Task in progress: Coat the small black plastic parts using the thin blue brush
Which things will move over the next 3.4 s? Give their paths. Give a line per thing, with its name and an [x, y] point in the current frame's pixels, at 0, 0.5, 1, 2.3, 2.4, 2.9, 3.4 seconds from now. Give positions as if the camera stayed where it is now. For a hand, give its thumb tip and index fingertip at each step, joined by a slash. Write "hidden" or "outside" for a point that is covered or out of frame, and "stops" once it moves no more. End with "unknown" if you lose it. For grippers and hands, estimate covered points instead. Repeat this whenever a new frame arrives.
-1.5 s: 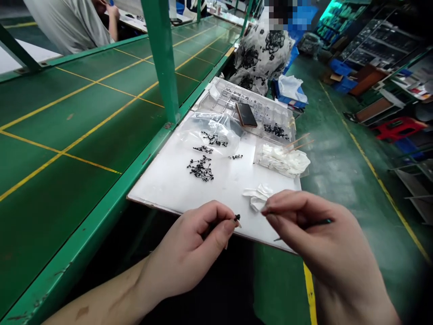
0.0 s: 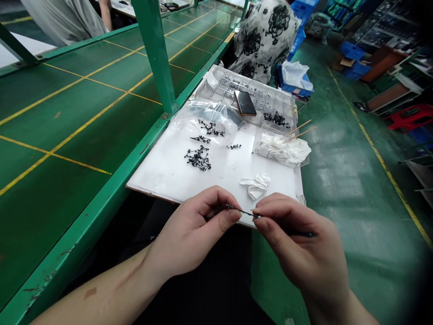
thin blue brush: [308, 235] [306, 226] [305, 219] [285, 169] [284, 167] [281, 184] [274, 213]
small black plastic stem part: [242, 211] [227, 194] [233, 203] [218, 192] [210, 187] [199, 182] [228, 199]
left hand: [244, 211]/[239, 215] [239, 195]/[238, 208] [240, 202]/[235, 220] [220, 190]/[222, 204] [212, 185]/[214, 198] [201, 180]/[204, 195] [232, 199]/[231, 217]

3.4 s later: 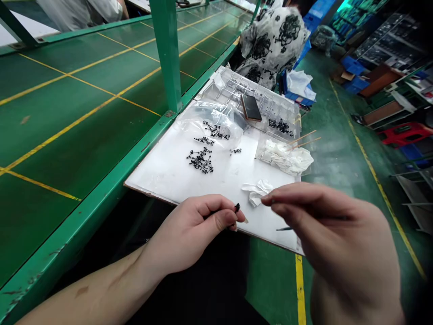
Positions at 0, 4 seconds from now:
thin blue brush: [287, 228] [332, 273]
small black plastic stem part: [237, 209] [227, 241]
left hand: [242, 209]/[238, 227] [227, 242]/[222, 245]
right hand: [270, 201]/[270, 193] outside

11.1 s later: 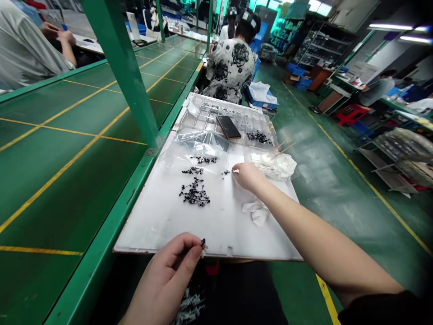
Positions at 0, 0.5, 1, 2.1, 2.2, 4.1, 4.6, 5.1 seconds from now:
thin blue brush: hidden hidden hidden [304, 312] [300, 306] [291, 167] [279, 166] [279, 166]
small black plastic stem part: [203, 243] [200, 246] [214, 304] outside outside hidden hidden hidden
left hand: [200, 246]/[200, 250] [197, 248]/[199, 254] [205, 318]/[213, 321] outside outside/[205, 319] unknown
right hand: [234, 173]/[235, 172] [235, 174]/[236, 174] outside outside outside [322, 156]/[307, 164] [331, 164]/[318, 171] [282, 221]/[288, 213]

